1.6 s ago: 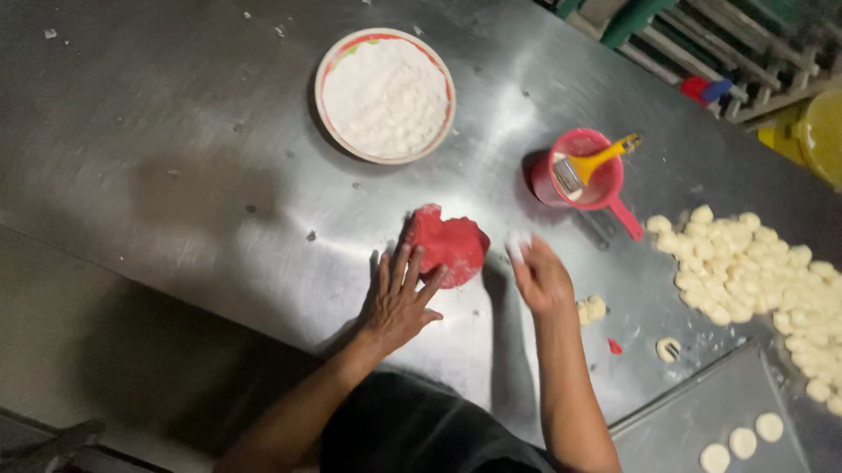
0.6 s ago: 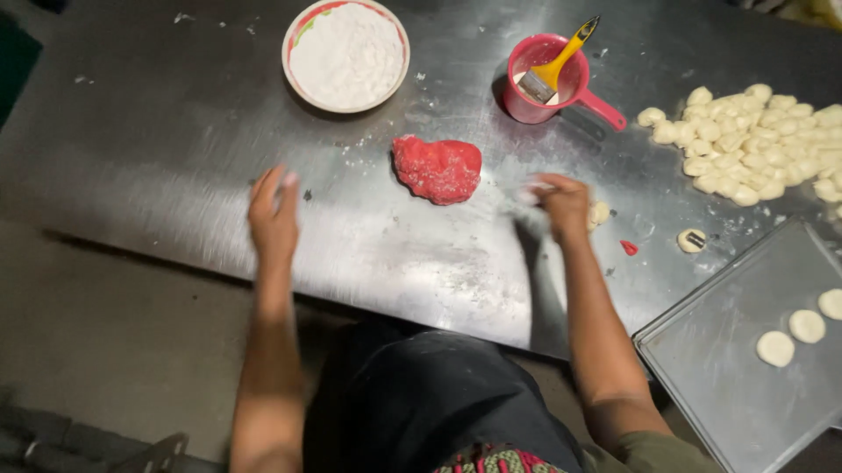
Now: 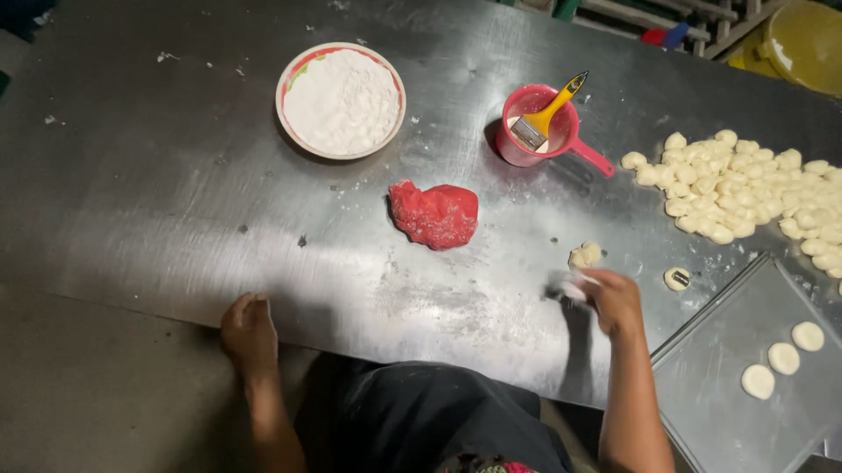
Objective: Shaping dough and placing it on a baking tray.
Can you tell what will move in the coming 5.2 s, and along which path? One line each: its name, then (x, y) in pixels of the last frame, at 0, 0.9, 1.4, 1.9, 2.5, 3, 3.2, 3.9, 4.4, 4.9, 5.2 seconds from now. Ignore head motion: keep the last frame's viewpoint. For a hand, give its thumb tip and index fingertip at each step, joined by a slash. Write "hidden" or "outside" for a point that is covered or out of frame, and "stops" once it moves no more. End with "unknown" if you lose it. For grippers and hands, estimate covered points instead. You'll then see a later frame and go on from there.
red dough: (434, 215) (449, 226) (465, 307) (491, 279) (466, 330) (472, 290) (472, 290) (582, 318) (492, 281) (473, 308) (457, 309)
curled lump of red dough: hidden hidden hidden hidden hidden hidden hidden (454, 159) (432, 153) stops
left hand: (259, 297)/(255, 296) (458, 198)/(437, 192) (461, 279)/(460, 260) (499, 269)/(488, 259) (464, 408)/(473, 334) (468, 320)/(493, 246) (482, 294)/(494, 262) (460, 164)/(472, 145) (486, 220)/(477, 183) (469, 316)/(467, 274) (462, 307)/(471, 278)
right hand: (581, 281)/(579, 272) (457, 200)/(460, 187) (474, 316)/(489, 274) (517, 304)/(522, 271) (467, 378)/(487, 344) (485, 317)/(499, 252) (480, 312)/(492, 272) (594, 312)/(617, 303) (527, 263)/(545, 252) (494, 315)/(504, 299) (482, 304)/(484, 291)

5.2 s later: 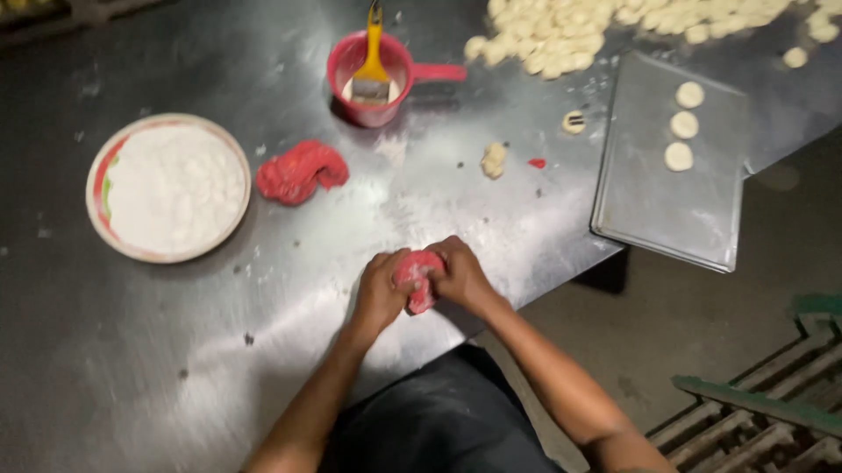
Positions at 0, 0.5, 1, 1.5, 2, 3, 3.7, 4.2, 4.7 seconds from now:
red dough: (418, 277) (405, 272) (392, 266) (436, 306) (430, 257) (406, 291) (413, 245) (309, 285) (304, 221)
left hand: (416, 284)/(409, 252) (433, 300)/(418, 264) (398, 218)/(369, 191) (470, 336)/(438, 310) (428, 252)/(401, 221) (394, 328)/(362, 302) (403, 206)/(387, 162) (329, 321)/(283, 289) (314, 201)/(268, 168)
right hand: (432, 270)/(427, 256) (401, 293)/(407, 276) (381, 223)/(400, 186) (450, 339)/(451, 297) (443, 257)/(446, 214) (338, 252)/(330, 220) (431, 277)/(441, 230) (361, 312)/(352, 274) (326, 185)/(331, 139)

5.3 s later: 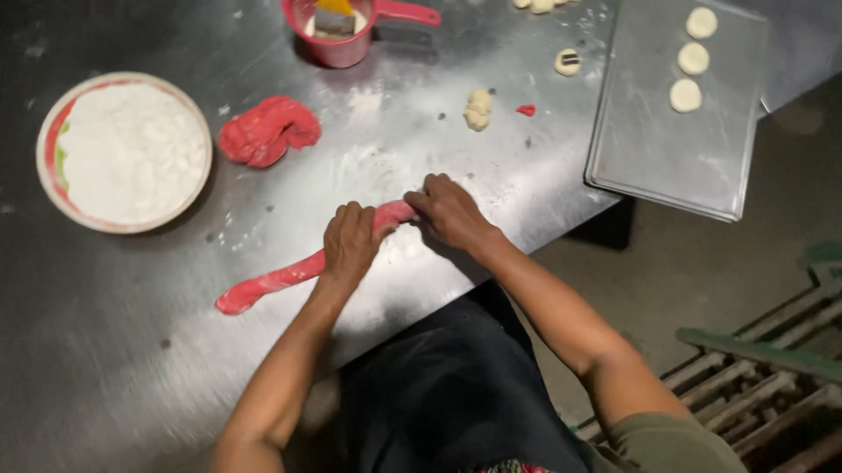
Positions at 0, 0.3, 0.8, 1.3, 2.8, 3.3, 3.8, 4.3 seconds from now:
red dough: (320, 263) (373, 255) (388, 227) (377, 242) (386, 235) (441, 264) (402, 261) (379, 269)
left hand: (395, 233)/(377, 217) (458, 279)/(435, 239) (404, 252)/(374, 223) (367, 236)/(335, 210) (345, 206)/(299, 179) (408, 338)/(385, 294) (356, 269)/(323, 248) (462, 251)/(461, 221)
right hand: (415, 219)/(412, 204) (449, 279)/(450, 242) (474, 241)/(467, 204) (392, 248)/(390, 196) (388, 215)/(406, 170) (470, 277)/(461, 243) (507, 247)/(497, 212) (535, 240)/(540, 215)

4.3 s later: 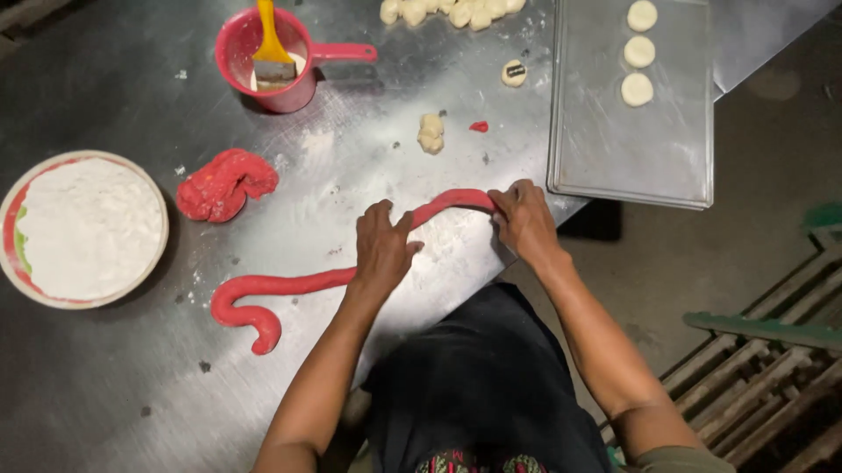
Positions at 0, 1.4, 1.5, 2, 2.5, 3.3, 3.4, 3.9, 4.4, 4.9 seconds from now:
red dough: (345, 276) (370, 263) (370, 263) (370, 263) (370, 263) (354, 272) (356, 272) (346, 278) stops
white dough piece: (430, 141) (430, 158) (440, 160) (388, 182) (427, 245) (462, 198) (471, 181) (490, 164) (530, 155) (538, 158)
white dough piece: (432, 125) (427, 152) (443, 160) (549, 44) (465, 91) stops
small red dough scrap: (479, 126) (479, 126) (479, 126) (479, 126) (510, 162) hidden hidden hidden hidden hidden
left hand: (423, 244)/(418, 214) (442, 157)/(422, 149) (442, 162)/(431, 154) (395, 184)/(371, 160) (426, 248)/(421, 231) (464, 194)/(456, 185) (474, 177)/(465, 172) (486, 154)/(479, 153) (547, 157)/(525, 142) (521, 162)/(519, 149)
right hand: (493, 221)/(494, 195) (450, 145)/(430, 141) (455, 136)/(447, 140) (565, 52)/(555, 33) (509, 161)/(510, 159) (486, 172)/(487, 153) (490, 166)/(487, 152) (545, 152)/(530, 136) (539, 160)/(533, 152) (546, 172)/(533, 139)

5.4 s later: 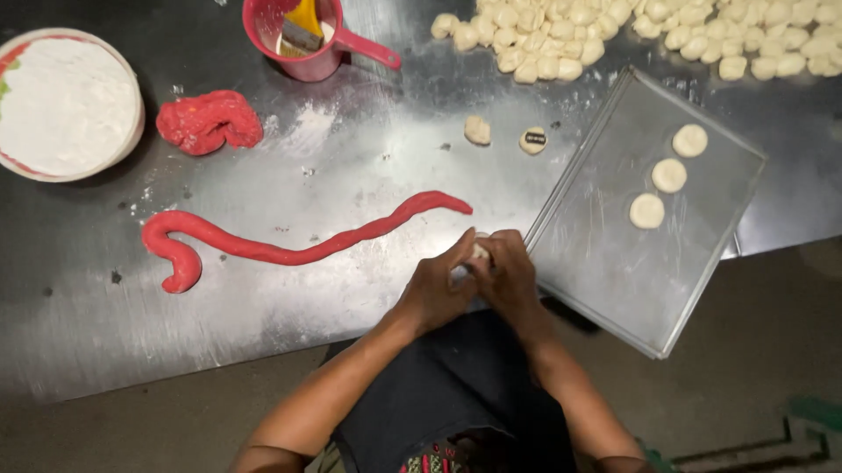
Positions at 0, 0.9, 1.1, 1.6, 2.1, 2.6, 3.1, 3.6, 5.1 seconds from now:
white dough piece: (476, 254) hidden hidden (611, 262) (649, 241) (640, 245) (637, 236) stops
white dough piece: (476, 130) (476, 130) (476, 130) (476, 130) (476, 130) (491, 136) (445, 167) (352, 235) (524, 230)
left hand: (471, 279)/(467, 229) (355, 249)/(361, 230) (368, 241)/(375, 223) (469, 240)/(477, 231) (529, 233)/(533, 222) (500, 136)/(476, 130) (448, 164)/(440, 156) (359, 231)/(358, 223) (512, 245)/(514, 218)
right hand: (470, 255)/(478, 239) (457, 218)/(496, 193) (462, 229)/(490, 208) (644, 264)/(623, 254) (657, 249)/(659, 235) (626, 266)/(644, 239) (614, 233)/(611, 231) (453, 203)/(458, 189) (515, 229)/(518, 215)

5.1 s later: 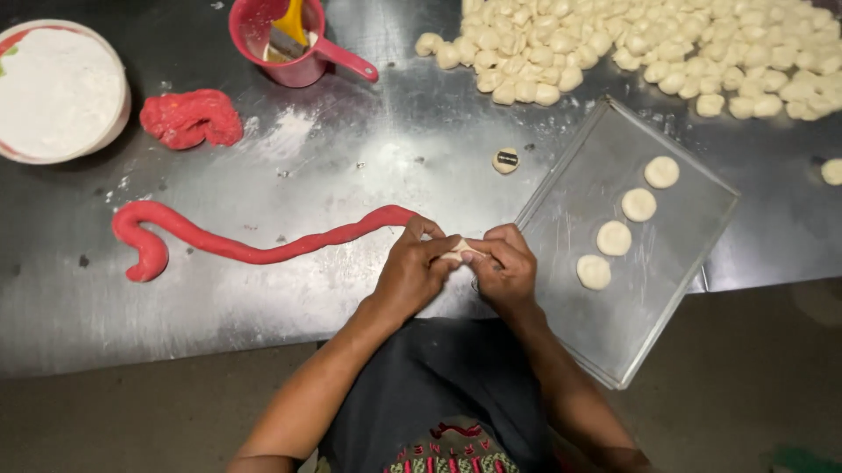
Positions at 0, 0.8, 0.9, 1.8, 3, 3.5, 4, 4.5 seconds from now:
white dough piece: (459, 251) (430, 272) (427, 277) (485, 297) (578, 299) stops
left hand: (458, 264)/(461, 239) (337, 285)/(349, 257) (325, 276)/(338, 251) (383, 266)/(395, 254) (448, 288)/(453, 278) (362, 307)/(361, 296) (424, 251)/(429, 244) (383, 269)/(389, 261)
right hand: (465, 248)/(468, 236) (435, 262)/(441, 251) (433, 238)/(459, 232) (486, 296)/(493, 283) (550, 255)/(548, 237) (552, 102)/(553, 106) (538, 128)/(557, 113) (587, 59)/(588, 45)

